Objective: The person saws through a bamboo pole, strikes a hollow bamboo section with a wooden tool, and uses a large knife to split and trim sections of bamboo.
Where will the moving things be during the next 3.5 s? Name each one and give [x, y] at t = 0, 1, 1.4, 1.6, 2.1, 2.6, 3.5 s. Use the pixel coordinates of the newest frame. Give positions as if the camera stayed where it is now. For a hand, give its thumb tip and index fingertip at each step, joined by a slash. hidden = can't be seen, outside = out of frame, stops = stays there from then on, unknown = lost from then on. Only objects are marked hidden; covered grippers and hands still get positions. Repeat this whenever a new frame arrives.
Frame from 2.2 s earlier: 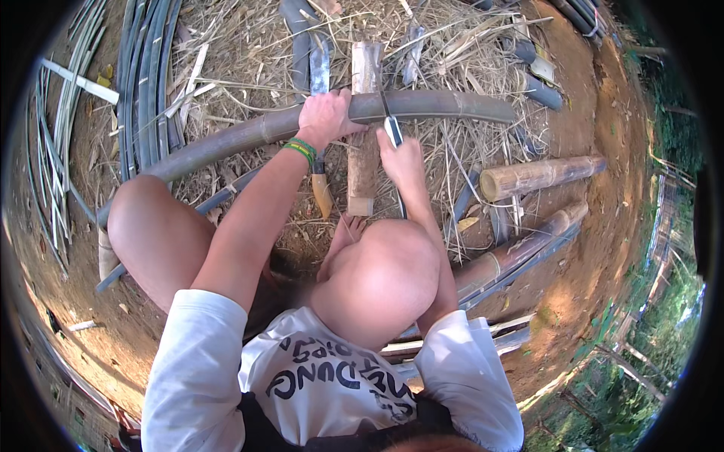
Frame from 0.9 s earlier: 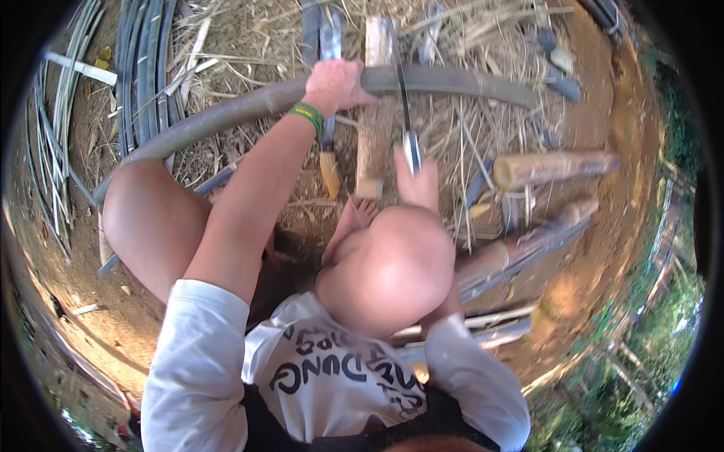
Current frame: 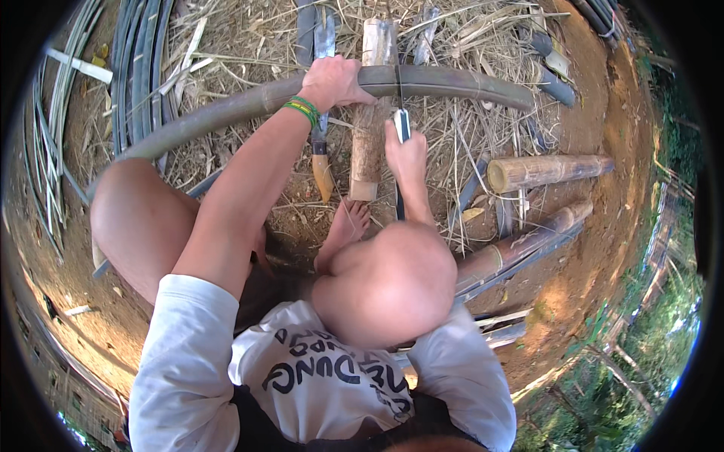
long dark bamboo pole: [243, 106] [234, 77] [246, 103] [253, 100] [248, 105] [245, 111] [251, 116]
hand saw with white handle: [402, 113] [403, 150] [424, 144] [417, 149] [405, 156] [400, 115] [422, 132]
right hand: [390, 129]/[394, 147] [392, 171]/[396, 191] [409, 181]/[403, 199] [417, 185]/[405, 201] [406, 179]/[399, 199] [402, 138]/[399, 161] [420, 164]/[407, 179]

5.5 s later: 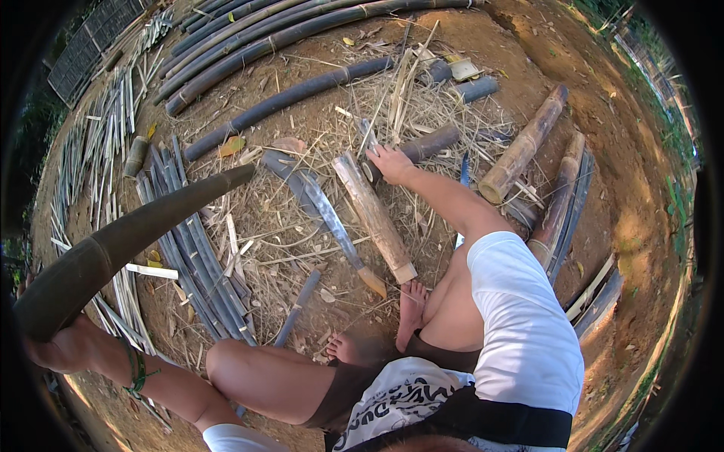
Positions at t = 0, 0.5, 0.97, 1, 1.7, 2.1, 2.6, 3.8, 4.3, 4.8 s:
long dark bamboo pole: [130, 235] [130, 211] [132, 186] [131, 186] [104, 194] [92, 261] [79, 257] [311, 116] [312, 143] [341, 110]
short dark bamboo section: [419, 149] [407, 95] [506, 174] [506, 172] [497, 100] stops
right hand: [386, 177]/[371, 153] [410, 117]/[422, 90] [549, 154]/[556, 162] [549, 154]/[555, 162] [377, 147]/[375, 136] [351, 218]/[351, 201] [313, 223]/[313, 202] [477, 54]/[458, 60] [464, 73]/[443, 79] [489, 44]/[464, 40]

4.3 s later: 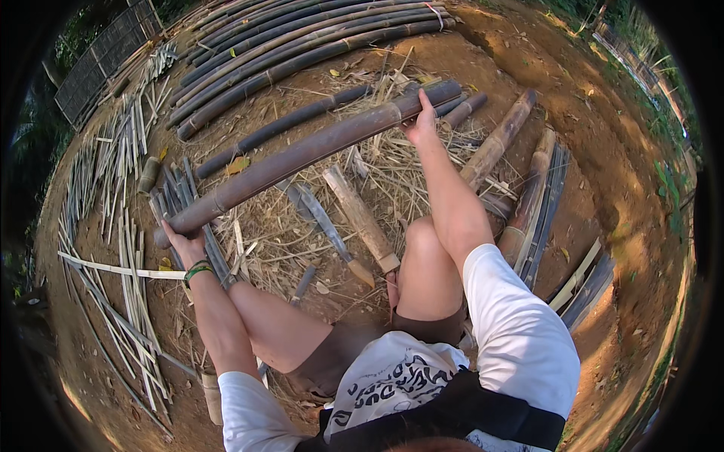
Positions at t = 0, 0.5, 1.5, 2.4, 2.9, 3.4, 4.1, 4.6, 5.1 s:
long dark bamboo pole: [305, 153] [326, 126] [298, 104] [141, 167] [145, 168] [138, 133] [158, 94] [144, 126] [199, 166]
machete with wooden handle: [334, 236] [334, 236] [334, 236] [334, 236] [338, 240] [325, 226] [330, 216] [271, 126] [335, 142]
left hand: [160, 220]/[175, 215] [169, 228]/[181, 225] [184, 209]/[206, 229] [48, 194]/[52, 188] [93, 151]/[81, 151] [77, 112]/[94, 83] [132, 15]/[133, 14] [64, 106]/[77, 95] [39, 327]/[34, 274]
right hand: [421, 88]/[407, 97] [431, 62]/[416, 62] outside [315, 181]/[322, 176] [370, 288]/[370, 269] [334, 247]/[338, 250] [334, 236]/[339, 249] [288, 188]/[295, 199] [308, 135]/[302, 147]

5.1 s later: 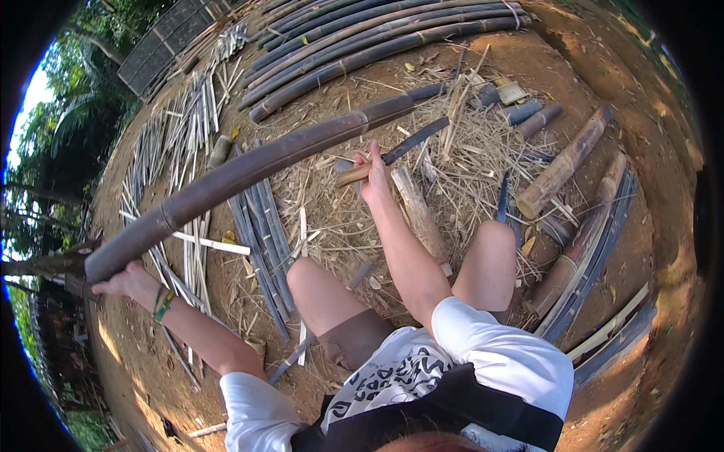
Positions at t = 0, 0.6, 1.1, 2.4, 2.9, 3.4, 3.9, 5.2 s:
long dark bamboo pole: [266, 160] [358, 84] [272, 104] [373, 130] [373, 130] [372, 131] [372, 133] [350, 129]
machete with wooden handle: [399, 150] [424, 35] [370, 32] [404, 126] [413, 128] [403, 128] [407, 127] [388, 129]
left hand: [95, 294]/[95, 250] [224, 117]/[223, 113] [271, 20]/[244, 22] [395, 179]/[349, 93] unknown
right hand: [373, 141]/[368, 149] [361, 82]/[384, 64] [355, 100]/[349, 108] [428, 259]/[429, 259] [433, 263]/[435, 258] [430, 260]/[434, 256] [429, 261]/[436, 256] [419, 225]/[433, 224]

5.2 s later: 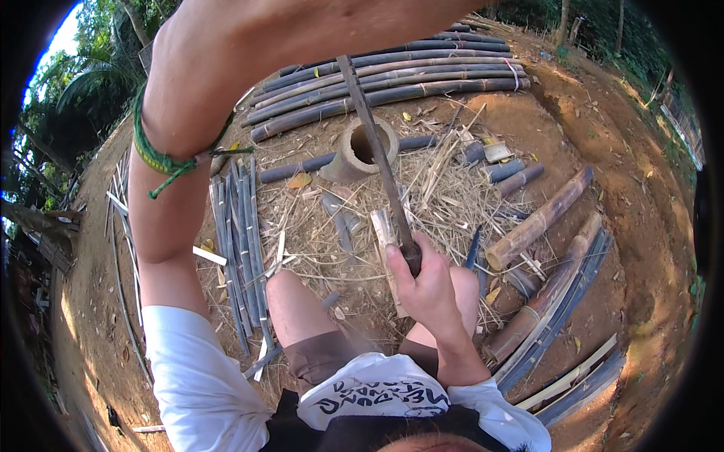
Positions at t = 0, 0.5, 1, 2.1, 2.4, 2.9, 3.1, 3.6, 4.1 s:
long dark bamboo pole: [353, 159] [365, 154] [367, 150] [330, 202] [297, 203] [338, 209] [349, 247] [373, 187] [340, 197]
machete with wooden handle: [382, 164] [418, 160] [420, 148] [437, 216] [345, 221] [389, 222] [426, 230] [416, 211] [372, 238]
right hand: [394, 248]/[406, 252] [426, 218]/[439, 228] [419, 219]/[427, 228] [399, 266]/[419, 273] [362, 250]/[388, 255] [387, 289]/[407, 292] [405, 288]/[420, 300] [409, 277]/[430, 291] [369, 287]/[377, 285]

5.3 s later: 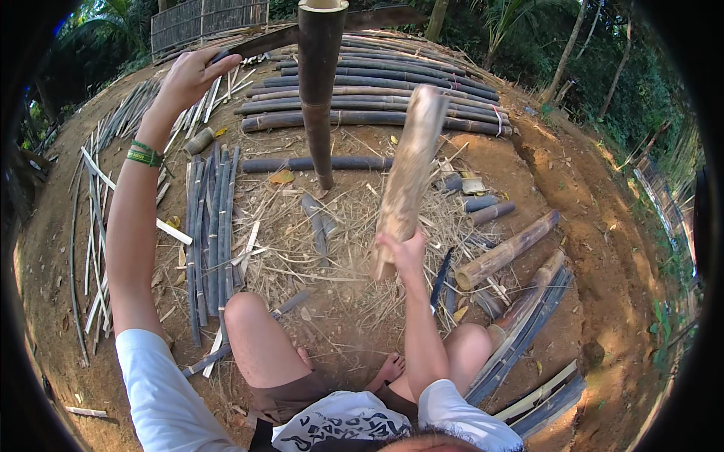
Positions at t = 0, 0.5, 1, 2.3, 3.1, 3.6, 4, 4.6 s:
long dark bamboo pole: [317, 102] [339, 104] [352, 106] [335, 91] [376, 85] [357, 68] [283, 87] [306, 79]
machete with wooden handle: [285, 36] [317, 60] [334, 62] [310, 39] [342, 87] [322, 79] [298, 107] [314, 110]
pale wooden club: [408, 181] [478, 104] [549, 72] [411, 253] [412, 64] outside [411, 152] [438, 145]
left hand: [239, 57]/[213, 68] [281, 71]/[247, 79] [302, 74]/[264, 80] [294, 46]/[269, 61] [304, 93]/[281, 95] [302, 83]/[279, 89] [281, 118]/[256, 132] [302, 113]/[290, 135]
right hand: [381, 236]/[403, 220] [461, 159]/[493, 129] [519, 79]/[541, 64] [410, 285]/[425, 276] [409, 85]/[427, 87] [425, 1]/[451, 5] [398, 188]/[411, 197] [332, 109]/[319, 142]

